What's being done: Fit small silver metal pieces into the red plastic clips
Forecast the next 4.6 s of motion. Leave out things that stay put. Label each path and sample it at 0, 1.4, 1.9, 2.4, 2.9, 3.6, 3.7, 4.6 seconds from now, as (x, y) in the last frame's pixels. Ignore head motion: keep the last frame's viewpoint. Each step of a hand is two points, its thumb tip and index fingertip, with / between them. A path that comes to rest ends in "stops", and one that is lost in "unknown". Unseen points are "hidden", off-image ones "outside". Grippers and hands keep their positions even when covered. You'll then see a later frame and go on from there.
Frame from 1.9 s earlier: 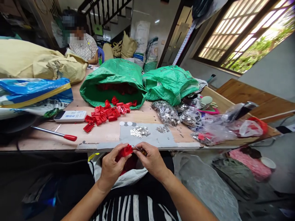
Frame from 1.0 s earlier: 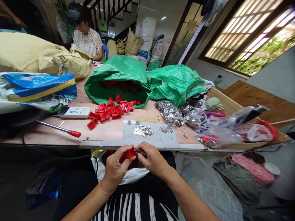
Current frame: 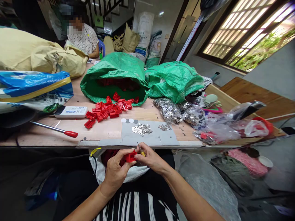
red plastic clip: (131, 157) (122, 146) (125, 144) (126, 145) (128, 147) (129, 141) (129, 141) (132, 143)
small yellow-handled pick tool: (141, 150) hidden hidden hidden hidden (150, 135) (148, 138) (145, 143)
left hand: (134, 160)/(134, 151) (125, 148)/(121, 142) (129, 147)/(125, 140) (130, 147)/(126, 141) (132, 149)/(127, 142) (131, 143)/(128, 135) (131, 142)/(128, 133) (132, 143)/(131, 133)
right hand: (134, 156)/(138, 152) (142, 130)/(141, 130) (143, 130)/(141, 130) (145, 130)/(142, 128) (146, 130)/(147, 133) (143, 136)/(143, 136) (141, 139)/(140, 140) (137, 146)/(139, 146)

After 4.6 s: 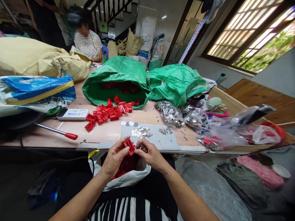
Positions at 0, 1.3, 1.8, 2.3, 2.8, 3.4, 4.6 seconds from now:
left hand: (129, 147)/(129, 136) (128, 147)/(132, 139) (128, 147)/(132, 140) (128, 147)/(130, 140) (125, 143)/(123, 145) (124, 146)/(128, 146) (120, 164)/(122, 161)
right hand: (135, 150)/(137, 150) (136, 149)/(133, 148) (136, 149)/(133, 149) (134, 149)/(131, 148) (137, 153)/(132, 143) (133, 154)/(129, 149) (102, 134)/(99, 129)

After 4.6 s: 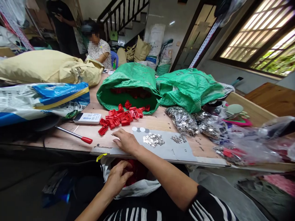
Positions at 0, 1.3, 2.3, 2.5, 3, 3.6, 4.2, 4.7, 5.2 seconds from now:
red plastic clip: (103, 130) (134, 169) (138, 164) (136, 163) (138, 160) (138, 161) (140, 162) (141, 164) (133, 159)
small yellow-handled pick tool: hidden (164, 154) (188, 142) (190, 143) (171, 157) (152, 163) (157, 160) (154, 162) (156, 146)
left hand: (132, 172)/(134, 169) (140, 171)/(137, 160) (143, 167)/(137, 158) (142, 167)/(134, 157) (144, 166)/(140, 154) (143, 167)/(142, 156) (144, 168)/(143, 156) (145, 169)/(145, 159) (137, 163)/(135, 154)
right hand: (114, 140)/(112, 135) (158, 153)/(156, 149) (184, 141)/(185, 142) (188, 143)/(187, 144) (163, 154)/(161, 154) (147, 163)/(143, 163) (149, 160)/(150, 160) (146, 163)/(151, 163) (151, 146)/(150, 146)

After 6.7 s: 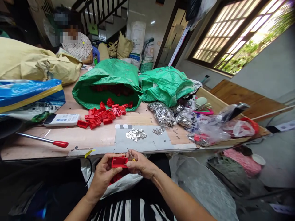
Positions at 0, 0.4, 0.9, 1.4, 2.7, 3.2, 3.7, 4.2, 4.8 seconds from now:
red plastic clip: (120, 162) (115, 157) (114, 155) (114, 155) (118, 150) (121, 146) (121, 147) (121, 148) (122, 154)
left hand: (121, 166)/(119, 157) (118, 159)/(115, 152) (118, 157)/(114, 151) (117, 156)/(114, 149) (123, 154)/(118, 143) (123, 150)/(126, 140) (122, 151)/(125, 143) (124, 153)/(125, 145) (118, 148)/(120, 149)
right hand: (126, 165)/(128, 159) (132, 135)/(131, 135) (131, 131)/(130, 132) (130, 132)/(129, 131) (131, 149)/(126, 147) (131, 151)/(127, 150) (130, 151)/(126, 151) (132, 151)/(127, 148) (127, 158)/(122, 149)

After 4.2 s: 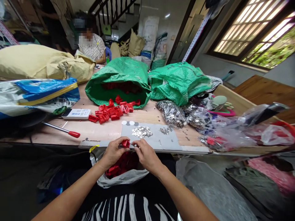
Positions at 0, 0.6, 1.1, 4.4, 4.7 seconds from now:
left hand: (128, 148)/(130, 141) (123, 143)/(125, 144) (123, 143)/(123, 145) (126, 151)/(125, 144) unknown
right hand: (136, 147)/(132, 144) (130, 153)/(126, 144) (131, 146)/(125, 146) (125, 115)/(127, 108) (118, 116)/(119, 112)

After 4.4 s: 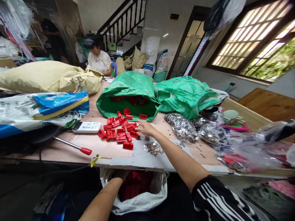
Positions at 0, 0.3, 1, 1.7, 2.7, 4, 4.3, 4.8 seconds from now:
red plastic clip: (128, 146) (128, 146) (123, 156) (140, 179) (146, 175) (143, 173) (144, 176) (145, 177)
small yellow-handled pick tool: hidden hidden hidden hidden (183, 161) (163, 171) (158, 173) (158, 173)
right hand: (135, 129)/(136, 121) (128, 130)/(128, 125) (184, 154)/(181, 151) (207, 160)/(205, 159) (174, 161)/(172, 157) (156, 171)/(154, 170) (156, 173)/(152, 175) (158, 174)/(153, 176)

